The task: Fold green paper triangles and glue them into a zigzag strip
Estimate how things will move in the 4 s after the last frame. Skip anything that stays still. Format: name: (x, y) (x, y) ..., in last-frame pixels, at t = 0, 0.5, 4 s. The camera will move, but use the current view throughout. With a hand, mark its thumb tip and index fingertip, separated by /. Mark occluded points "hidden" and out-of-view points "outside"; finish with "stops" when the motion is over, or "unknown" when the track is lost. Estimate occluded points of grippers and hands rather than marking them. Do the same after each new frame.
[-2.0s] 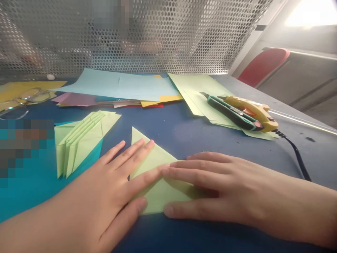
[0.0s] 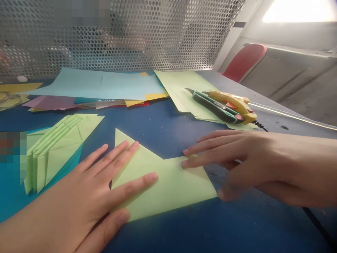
black and mint green utility knife: (215, 107) (215, 107) (217, 99)
right hand: (235, 165)/(222, 199) (196, 198)/(184, 205) (214, 98)/(204, 93)

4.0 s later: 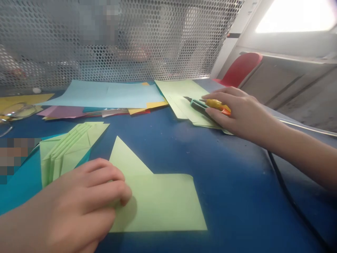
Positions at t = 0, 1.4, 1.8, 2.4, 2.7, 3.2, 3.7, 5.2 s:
light green paper folded into a triangle with a rectangular flap: hidden hidden (130, 176) (136, 173) (132, 174) (132, 176) (135, 175) (141, 175)
black and mint green utility knife: (208, 109) (208, 116) (201, 136) (207, 145) (204, 141) (205, 148) (202, 162) hidden
right hand: (207, 108)/(199, 103) (196, 111)/(207, 123) (189, 131)/(225, 141) (207, 140)/(212, 144) (211, 133)/(205, 143) (207, 139)/(205, 149) (209, 182)/(210, 161) unknown

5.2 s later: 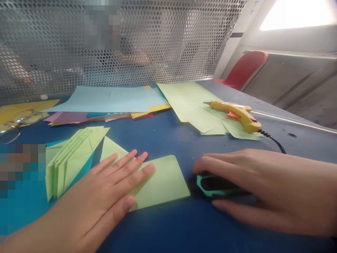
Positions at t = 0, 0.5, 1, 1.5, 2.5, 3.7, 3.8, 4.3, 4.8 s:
left hand: (138, 197)/(156, 167) (134, 192)/(155, 166) stops

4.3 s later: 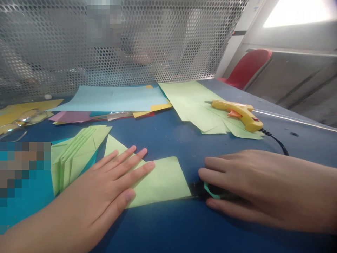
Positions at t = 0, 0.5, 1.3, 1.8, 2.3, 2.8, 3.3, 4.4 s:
black and mint green utility knife: (216, 190) (216, 191) (215, 184) (214, 166) (208, 161) (215, 171) (215, 171) (209, 178)
left hand: (136, 190)/(156, 165) (136, 189)/(155, 163) (146, 197)/(150, 171) (140, 203)/(155, 165) (147, 203)/(159, 166) (149, 205)/(154, 158) (140, 202)/(157, 164) (137, 194)/(155, 162)
right hand: (205, 194)/(217, 198) (205, 194)/(218, 197) (200, 191)/(210, 183) (201, 181)/(203, 168) (198, 177)/(193, 163) (205, 181)/(210, 177) (205, 183)/(210, 179) (199, 187)/(204, 186)

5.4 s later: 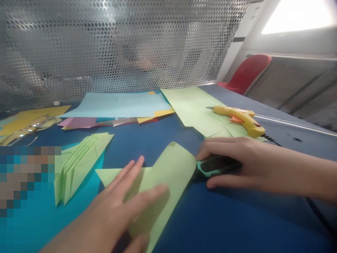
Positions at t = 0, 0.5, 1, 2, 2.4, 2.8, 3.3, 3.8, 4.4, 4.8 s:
black and mint green utility knife: (213, 166) (211, 166) (212, 171) (217, 173) (216, 171) (218, 171) (218, 172) (216, 168) (206, 171) (204, 173)
right hand: (202, 179)/(201, 167) (211, 171)/(199, 170) (210, 173)/(192, 170) (215, 183)/(199, 176) (208, 175)/(212, 171) (209, 175)/(208, 171) (218, 172)/(205, 168) (212, 175)/(206, 176) (207, 176)/(196, 175) (197, 184)/(193, 171)

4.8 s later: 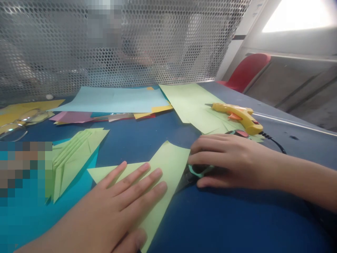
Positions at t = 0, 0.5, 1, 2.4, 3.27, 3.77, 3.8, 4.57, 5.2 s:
black and mint green utility knife: (202, 169) (201, 170) (202, 173) (200, 185) (195, 202) (196, 213) (196, 213) (269, 96) (230, 101)
left hand: (143, 222)/(169, 187) (145, 223)/(168, 186) (147, 225)/(168, 185) (145, 224)/(167, 186) (146, 225)/(167, 186) (146, 228)/(167, 187) (146, 227)/(167, 187) (147, 228)/(167, 187) (147, 232)/(167, 189)
right hand: (194, 181)/(190, 168) (193, 177)/(192, 169) (195, 183)/(191, 172) (188, 193)/(186, 183) (182, 209)/(181, 196) (185, 221)/(181, 206) (184, 222)/(181, 206) (241, 77)/(260, 95) (216, 115)/(231, 99)

